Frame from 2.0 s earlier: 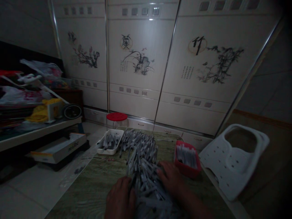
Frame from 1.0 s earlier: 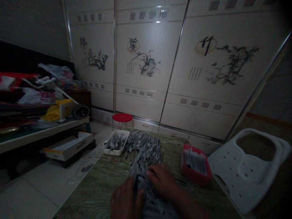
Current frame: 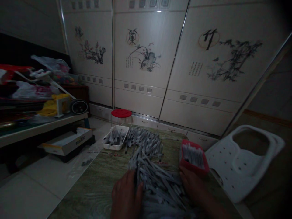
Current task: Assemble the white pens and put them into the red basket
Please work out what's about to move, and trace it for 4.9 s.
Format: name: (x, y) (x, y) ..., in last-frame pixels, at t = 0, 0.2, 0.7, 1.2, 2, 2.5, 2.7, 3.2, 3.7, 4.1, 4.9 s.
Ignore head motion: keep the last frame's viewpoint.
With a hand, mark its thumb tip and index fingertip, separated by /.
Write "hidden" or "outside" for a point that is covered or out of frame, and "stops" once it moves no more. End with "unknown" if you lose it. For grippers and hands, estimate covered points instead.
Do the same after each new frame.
pile of white pen barrels: (157, 184) (159, 185) (158, 183) (155, 180) (151, 179) (151, 179) (153, 181) (156, 183) (161, 185) stops
left hand: (137, 183)/(135, 172) (138, 183)/(135, 172) (140, 183)/(137, 173) (141, 185)/(140, 175) (141, 185)/(141, 173) (144, 189)/(146, 176) (143, 190)/(145, 177) (142, 189)/(143, 178) (141, 188)/(142, 178) (141, 186)/(141, 177) (140, 184)/(140, 175)
right hand: (181, 173)/(177, 169) (186, 175)/(181, 170) (180, 181)/(177, 180) (178, 190)/(170, 177) (163, 182)/(160, 175) (157, 165)/(152, 155) (161, 163)/(157, 159) (173, 169)/(169, 168) (201, 190)/(195, 183) outside/(209, 207) outside/(198, 217)

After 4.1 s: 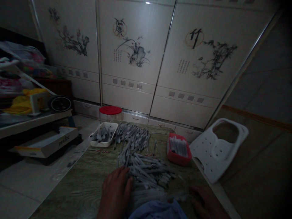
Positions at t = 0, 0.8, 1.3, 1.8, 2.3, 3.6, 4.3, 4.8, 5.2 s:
right hand: (195, 199)/(189, 188) (182, 198)/(179, 197) (173, 177)/(174, 181) (186, 199)/(188, 201) (186, 180)/(184, 182) (194, 188)/(194, 193) (160, 166)/(157, 167) (173, 199)/(175, 200) (173, 195)/(174, 196)

